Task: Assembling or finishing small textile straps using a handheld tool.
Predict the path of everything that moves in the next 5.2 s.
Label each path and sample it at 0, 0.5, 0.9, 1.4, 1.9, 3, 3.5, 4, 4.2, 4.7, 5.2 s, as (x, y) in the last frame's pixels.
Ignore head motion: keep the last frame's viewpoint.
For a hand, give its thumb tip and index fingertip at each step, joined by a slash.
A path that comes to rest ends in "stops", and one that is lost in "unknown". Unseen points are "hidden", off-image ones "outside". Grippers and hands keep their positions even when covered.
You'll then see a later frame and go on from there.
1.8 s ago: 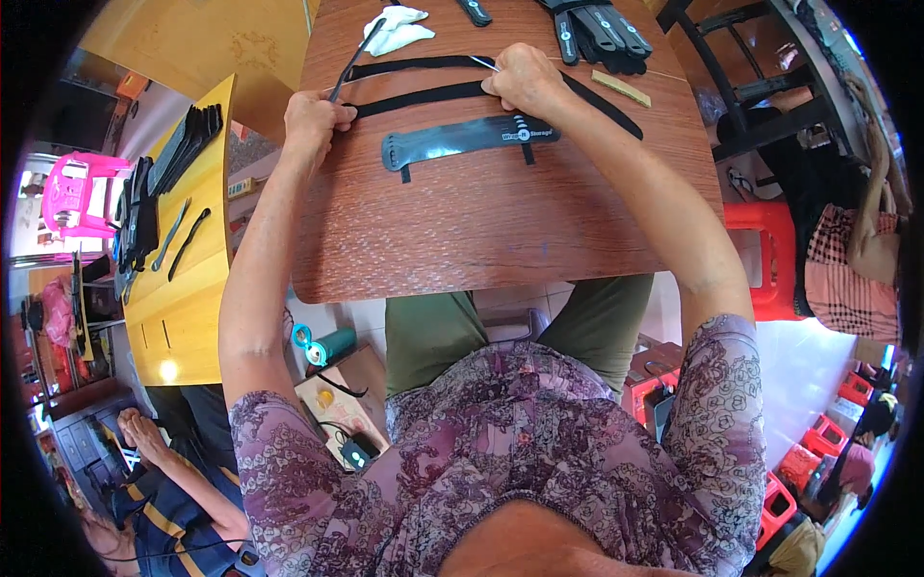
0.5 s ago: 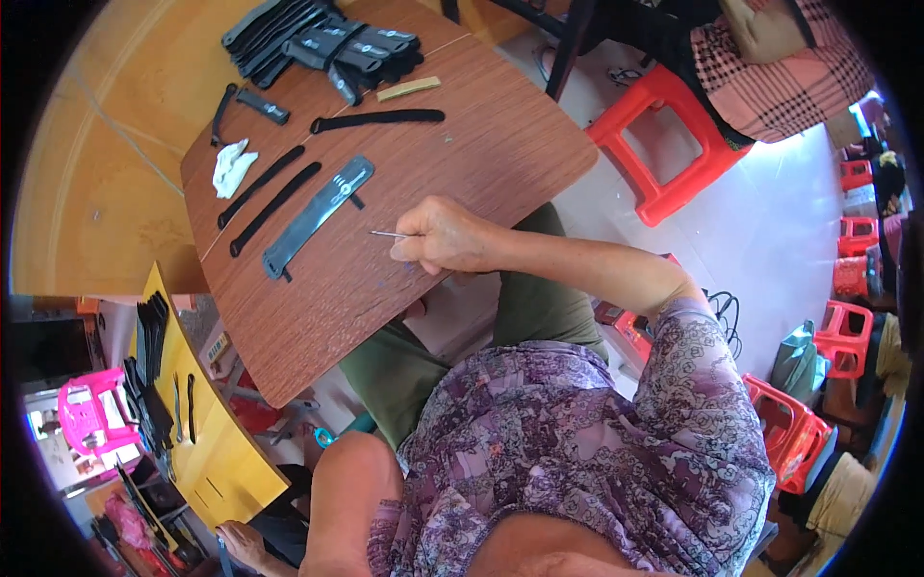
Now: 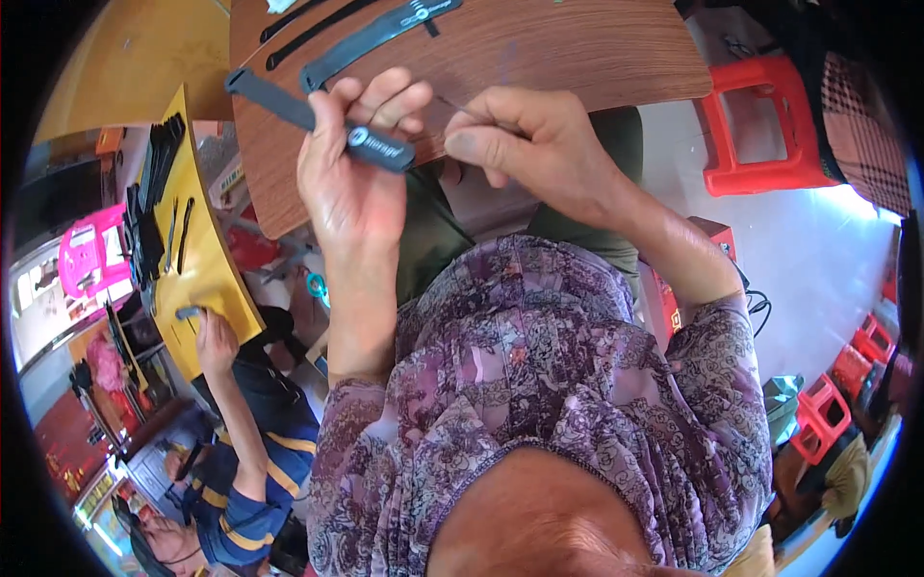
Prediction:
gray hook-and-loop strap with white logo: (318, 120) (343, 122) (310, 124) (313, 141) (312, 149) (305, 168) (296, 165) (306, 155) (300, 160) (298, 156) (312, 146)
thin metal tool: (465, 111) (458, 146) (451, 154) (457, 149) hidden hidden hidden hidden hidden hidden hidden
left hand: (302, 103)/(353, 87) (410, 130)/(428, 115) (346, 133)/(370, 121) (348, 137)/(380, 112) (356, 142)/(383, 118) (378, 151)/(378, 132) (366, 143)/(370, 123) (369, 143)/(384, 130) (377, 146)/(384, 132) (378, 141)/(383, 127) (372, 145)/(393, 135)
right hand: (458, 146)/(474, 154) (454, 171)/(470, 157) (453, 181)/(461, 165) (482, 171)/(456, 131) (497, 184)/(436, 151) (485, 198)/(431, 151) (460, 196)/(424, 139) (464, 190)/(422, 146) (463, 188)/(428, 142) (453, 176)/(418, 135) (462, 191)/(411, 158)

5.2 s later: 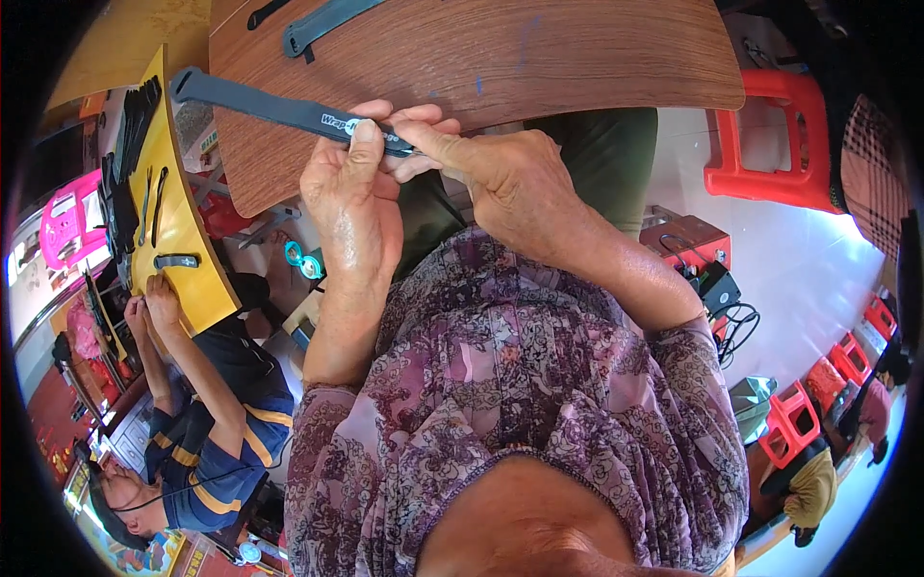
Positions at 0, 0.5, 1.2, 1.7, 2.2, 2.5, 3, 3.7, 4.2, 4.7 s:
gray hook-and-loop strap with white logo: (292, 113) (289, 118) (266, 153) (298, 122) (301, 131) (290, 132) (312, 135) (282, 161) (299, 240) (272, 211)
left hand: (363, 115)/(389, 103) (381, 123)/(398, 110) (384, 132)/(390, 117) (363, 125)/(399, 130) (365, 134)/(395, 140) (369, 134)/(391, 145) (370, 146)/(403, 160) (368, 137)/(397, 131) (396, 156)/(397, 141) (377, 140)/(384, 123)
right hand: (464, 172)/(408, 131) (466, 172)/(418, 130) (441, 168)/(403, 116) (448, 166)/(407, 131) (446, 183)/(411, 159) (448, 184)/(416, 169) (451, 196)/(402, 155) (452, 183)/(424, 121) (449, 184)/(421, 121) (422, 170)/(399, 128)

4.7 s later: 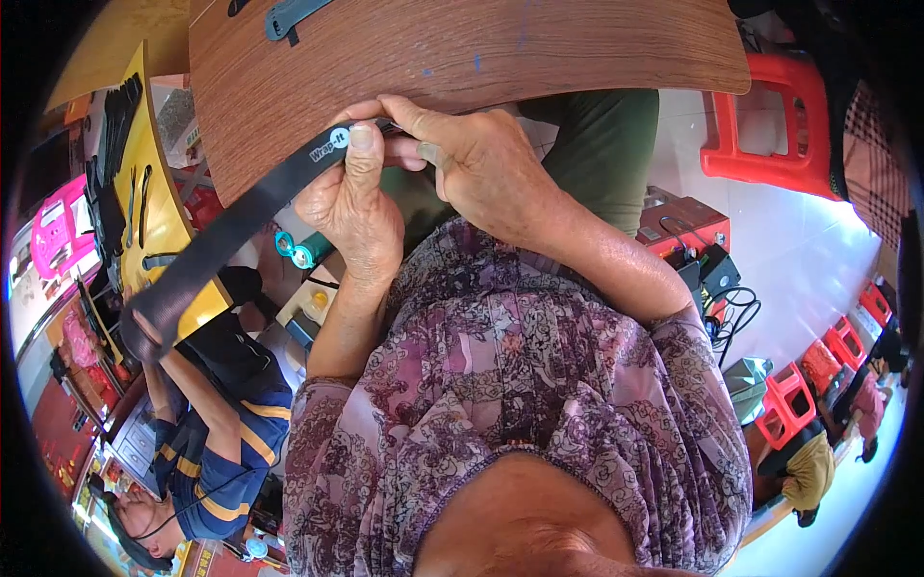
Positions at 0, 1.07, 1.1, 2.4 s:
gray hook-and-loop strap with white logo: (257, 206) (257, 140) (260, 136) (324, 84)
left hand: (367, 124)/(374, 106) (355, 111)/(372, 111) (350, 109)/(372, 111) (394, 156)/(390, 164)
right hand: (416, 154)/(390, 110) (425, 145)/(399, 115) (424, 146)/(398, 114) (431, 157)/(396, 149)

